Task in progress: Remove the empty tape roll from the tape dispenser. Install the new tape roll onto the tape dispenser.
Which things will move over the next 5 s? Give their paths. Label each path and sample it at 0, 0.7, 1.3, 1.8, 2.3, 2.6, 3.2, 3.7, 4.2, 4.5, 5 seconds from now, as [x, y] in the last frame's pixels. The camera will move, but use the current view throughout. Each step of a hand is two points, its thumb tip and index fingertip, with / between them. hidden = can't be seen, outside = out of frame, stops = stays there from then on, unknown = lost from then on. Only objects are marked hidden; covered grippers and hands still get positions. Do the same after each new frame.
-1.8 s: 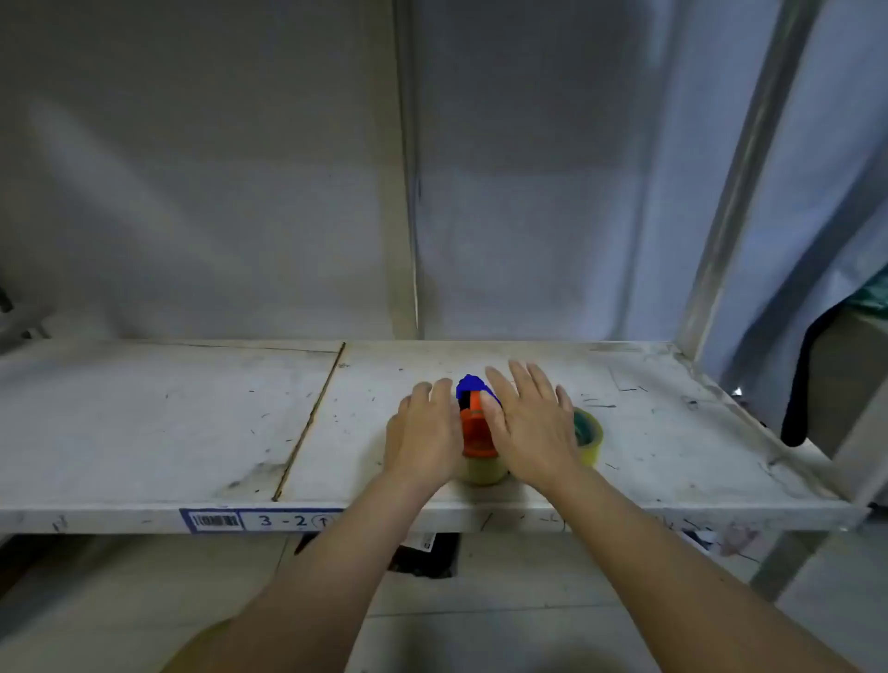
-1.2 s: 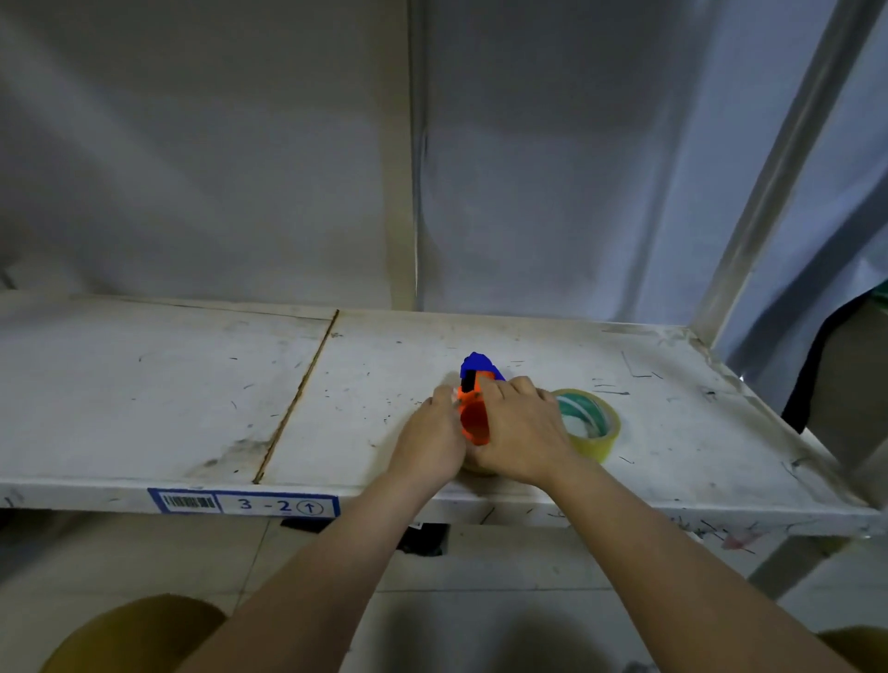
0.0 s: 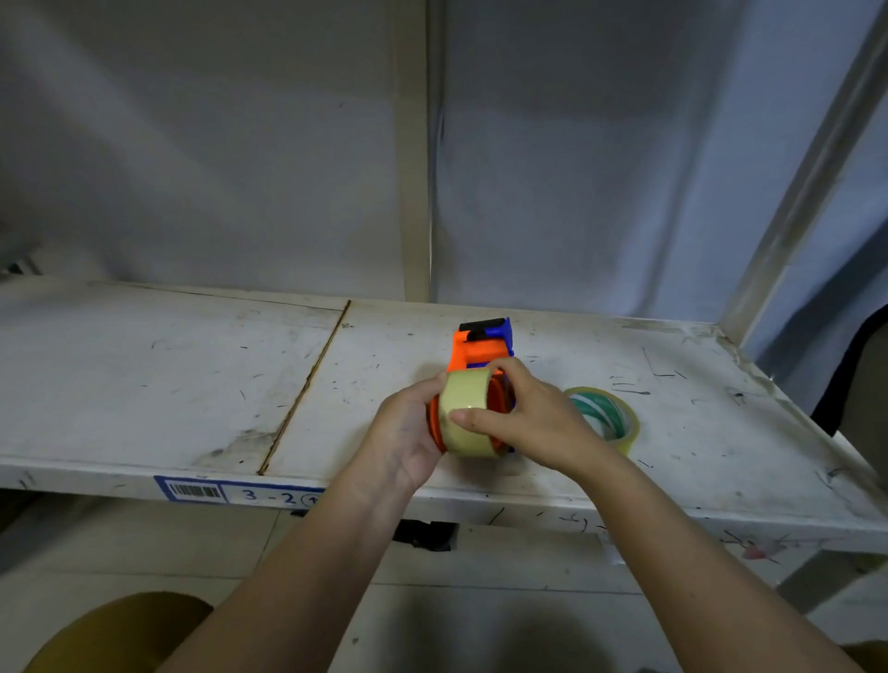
orange and blue tape dispenser: [479, 369] [423, 392] [404, 376] [433, 396] [452, 403] [451, 400] [434, 375] [439, 354] [439, 356] [440, 384] [470, 408]
pale tape roll with patterned white core: [472, 412] [461, 406] [507, 357] [501, 368] [510, 369] stops
yellow tape roll with green core: [601, 423] [601, 423] [601, 423] [601, 423] [592, 427] [590, 426] [497, 365] [444, 394] [440, 397] [435, 414] [444, 417]
left hand: [448, 377]/[473, 377] [401, 370]/[405, 380] [358, 380]/[365, 387] [388, 398]/[398, 400] [406, 403]/[421, 406] [407, 401]/[423, 406] [392, 383]/[418, 381] [394, 370]/[420, 370] [405, 352]/[432, 359] [411, 354]/[424, 373] [475, 401]/[437, 388]
right hand: [452, 409]/[476, 374] [455, 459]/[445, 359] [486, 353]/[531, 325] [477, 358]/[519, 343] [563, 413]/[600, 409] [553, 437]/[590, 401] [468, 378]/[511, 315] [406, 415]/[459, 340] [393, 429]/[439, 360] [465, 389]/[476, 372] [449, 443]/[466, 448]

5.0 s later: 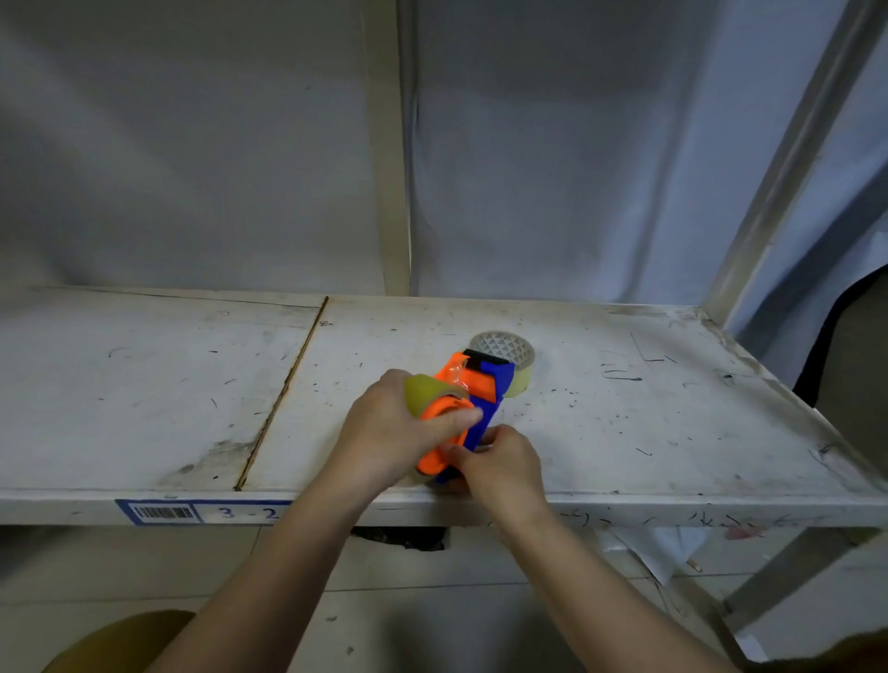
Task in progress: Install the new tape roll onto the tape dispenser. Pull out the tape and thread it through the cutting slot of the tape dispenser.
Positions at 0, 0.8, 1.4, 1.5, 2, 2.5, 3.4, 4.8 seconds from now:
orange and blue tape dispenser: [465, 407] [478, 441] [479, 442] [482, 443] [476, 447] [480, 448] [480, 448] [506, 395]
yellow tape roll with green core: [436, 416] [440, 430] [439, 432] [440, 435] [437, 434] [437, 436] [436, 438] [478, 432]
left hand: [471, 399]/[428, 386] [478, 435]/[473, 380] [488, 467]/[470, 388] [498, 460]/[479, 393] [490, 453]/[479, 391] [490, 454]/[481, 393] [491, 457]/[480, 392] [541, 407]/[518, 345]
right hand: [443, 444]/[460, 448] [507, 387]/[530, 424] [483, 409]/[520, 427] [485, 408]/[521, 428] [509, 418]/[528, 429] [566, 421]/[576, 431] [608, 438]/[618, 437] [542, 389]/[546, 411]

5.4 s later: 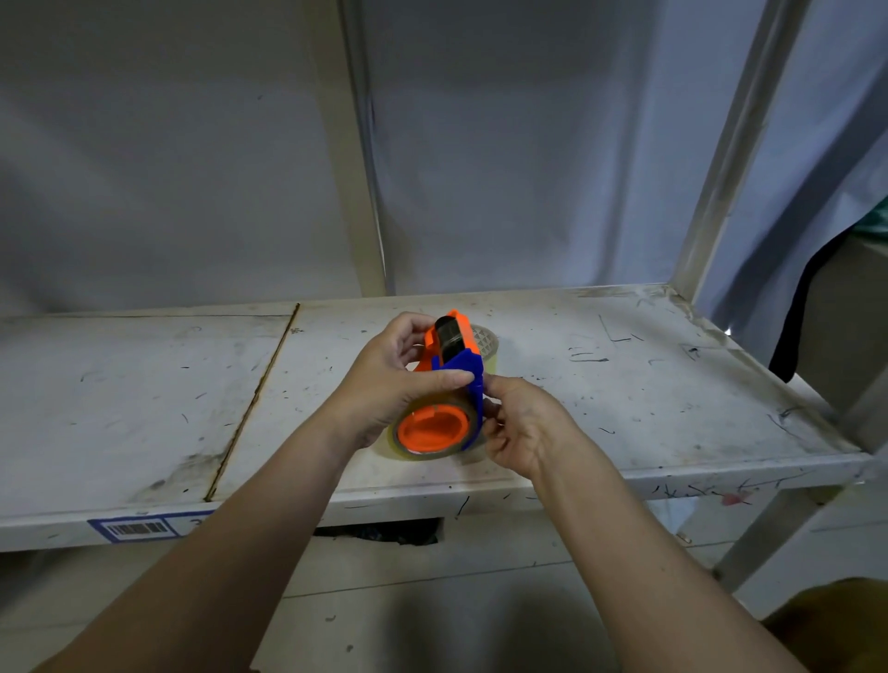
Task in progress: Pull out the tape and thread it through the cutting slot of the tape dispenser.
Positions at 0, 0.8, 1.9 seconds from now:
orange and blue tape dispenser: [447, 387] [436, 378] [412, 378]
yellow tape roll with green core: [431, 425] [425, 418] [405, 411]
left hand: [477, 378]/[451, 330] [450, 357]/[440, 324] [361, 377]/[367, 375]
right hand: [468, 370]/[463, 392] [439, 394]/[456, 359] [418, 372]/[431, 396]

